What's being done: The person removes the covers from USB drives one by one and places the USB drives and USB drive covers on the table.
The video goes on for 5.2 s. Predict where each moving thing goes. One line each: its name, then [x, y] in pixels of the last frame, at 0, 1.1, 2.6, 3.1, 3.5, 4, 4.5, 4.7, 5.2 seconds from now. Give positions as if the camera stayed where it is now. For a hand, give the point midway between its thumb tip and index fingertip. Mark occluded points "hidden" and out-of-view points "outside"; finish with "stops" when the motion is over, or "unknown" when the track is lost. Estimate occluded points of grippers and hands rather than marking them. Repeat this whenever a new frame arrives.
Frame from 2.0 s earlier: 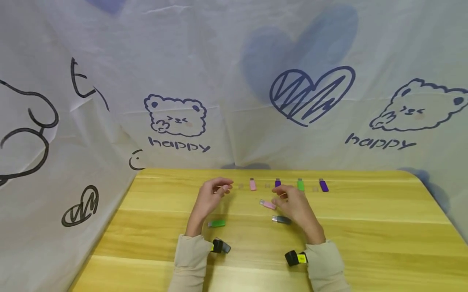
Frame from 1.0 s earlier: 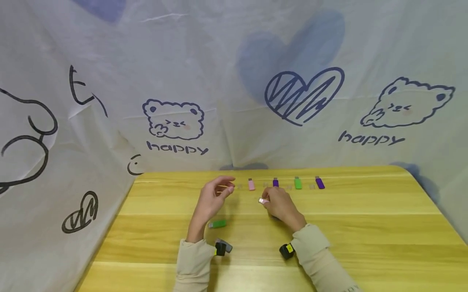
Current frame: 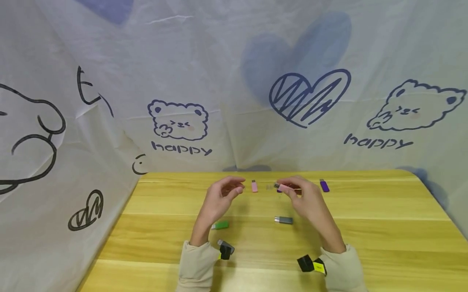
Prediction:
pink USB drive: [283, 188] [263, 193] [271, 191] [265, 193] [260, 200] [257, 205] stops
clear plastic USB cap: [276, 186] [257, 191] [230, 184] [230, 189] [231, 190] [234, 195] [237, 201] [243, 202] [245, 206]
left hand: [242, 183] [255, 189] [230, 182] [229, 185] [230, 187] [232, 192] [236, 197] [240, 199] [244, 201]
right hand: [276, 184] [259, 191] [267, 189] [259, 190] [257, 194] [255, 200] [265, 195] [277, 197] [296, 197]

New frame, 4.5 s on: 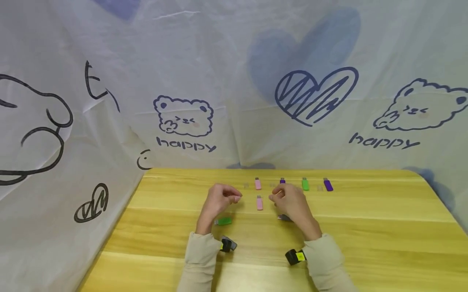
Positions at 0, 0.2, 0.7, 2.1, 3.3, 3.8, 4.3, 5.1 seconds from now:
gray USB drive: [284, 217] [284, 217] [284, 217] [287, 216] [282, 198] [281, 200] [281, 202] [301, 193]
clear plastic USB cap: [280, 217] [280, 217] [280, 217] [280, 216] [276, 197] [274, 199] [274, 201] [250, 189]
left hand: [239, 194] [243, 197] [247, 198] [248, 188] [272, 194] [273, 197] [272, 197] [249, 187]
right hand: [268, 193] [281, 195] [299, 195] [281, 212] [281, 196] [277, 197] [279, 198] [296, 191]

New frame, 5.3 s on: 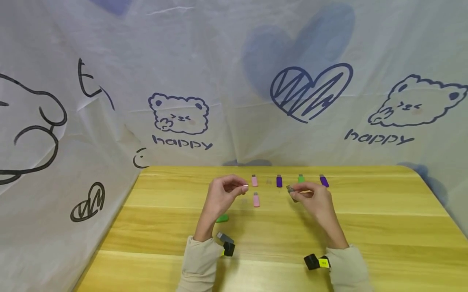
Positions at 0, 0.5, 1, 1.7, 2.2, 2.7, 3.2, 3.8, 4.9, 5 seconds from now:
gray USB drive: [292, 191] [282, 200] stops
gray USB drive: [227, 238] [227, 238] [227, 238] [227, 238] [227, 238] [227, 238] [227, 238] [227, 238] [230, 225] [235, 218]
clear plastic USB cap: [246, 187] [246, 189] [251, 191] [272, 199] stops
clear plastic USB cap: [219, 234] [219, 234] [219, 234] [219, 234] [219, 234] [219, 234] [219, 234] [219, 234] [226, 224] [231, 217]
left hand: [245, 185] [246, 186] [250, 189] [269, 194] [269, 195] [247, 177] [217, 177] [208, 176] [212, 177] [215, 177]
right hand: [287, 188] [278, 194] [277, 197] [311, 183] [319, 185] [313, 183] [281, 184] [231, 210] [227, 223] [232, 216]

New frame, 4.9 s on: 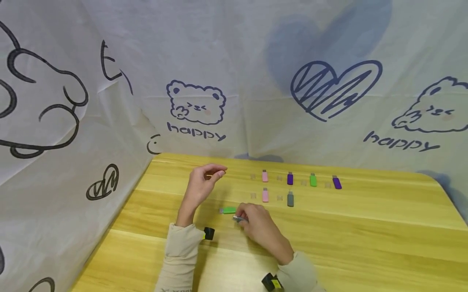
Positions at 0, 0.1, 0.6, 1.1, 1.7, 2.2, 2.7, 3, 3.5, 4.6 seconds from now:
gray USB drive: [241, 219] [247, 212] [265, 195] [263, 192] [259, 193] [253, 193] [255, 195] [256, 196] [274, 189] [318, 200]
clear plastic USB cap: [235, 217] [241, 211] [258, 193] [258, 189] [253, 190] [247, 190] [249, 192] [250, 193] [231, 184] [293, 196]
left hand: [224, 169] [227, 170] [251, 182] [257, 188] [252, 188] [247, 188] [249, 189] [250, 190] [231, 181] [288, 192]
right hand: [236, 216] [242, 210] [260, 190] [261, 188] [257, 190] [251, 191] [253, 192] [254, 194] [272, 187] [313, 194]

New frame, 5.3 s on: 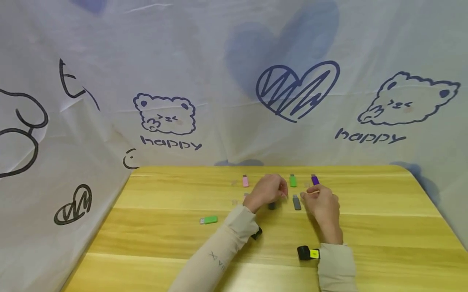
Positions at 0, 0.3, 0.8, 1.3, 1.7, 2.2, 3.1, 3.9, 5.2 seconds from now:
green USB drive: [209, 220] [209, 220] [209, 220] [209, 220] [209, 220] [209, 220] [221, 210] [260, 191] [281, 187]
clear plastic USB cap: [202, 221] [202, 221] [202, 221] [202, 221] [202, 221] [202, 221] [213, 211] [252, 190] [229, 180]
left hand: [281, 192] [285, 197] [281, 192] [224, 170] [204, 165] [200, 170] [202, 167] [235, 181] [230, 180]
right hand: [299, 192] [315, 189] [319, 186] [306, 175] [267, 180] [209, 208] [218, 208] [256, 187] [278, 184]

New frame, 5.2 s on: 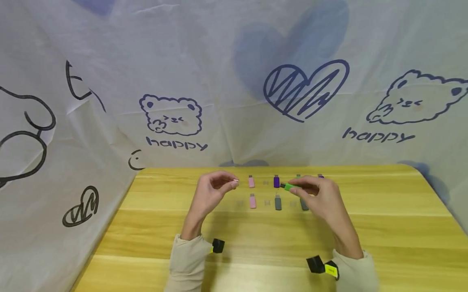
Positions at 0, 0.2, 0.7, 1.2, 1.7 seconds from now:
green USB drive: [289, 187] [303, 182] [332, 197] [331, 202] [333, 203]
clear plastic USB cap: [236, 181] [243, 183] [270, 194] [299, 197] [320, 200]
left hand: [237, 181] [242, 182] [267, 193] [294, 195] [315, 195]
right hand: [286, 184] [300, 179] [326, 190] [325, 196] [337, 192]

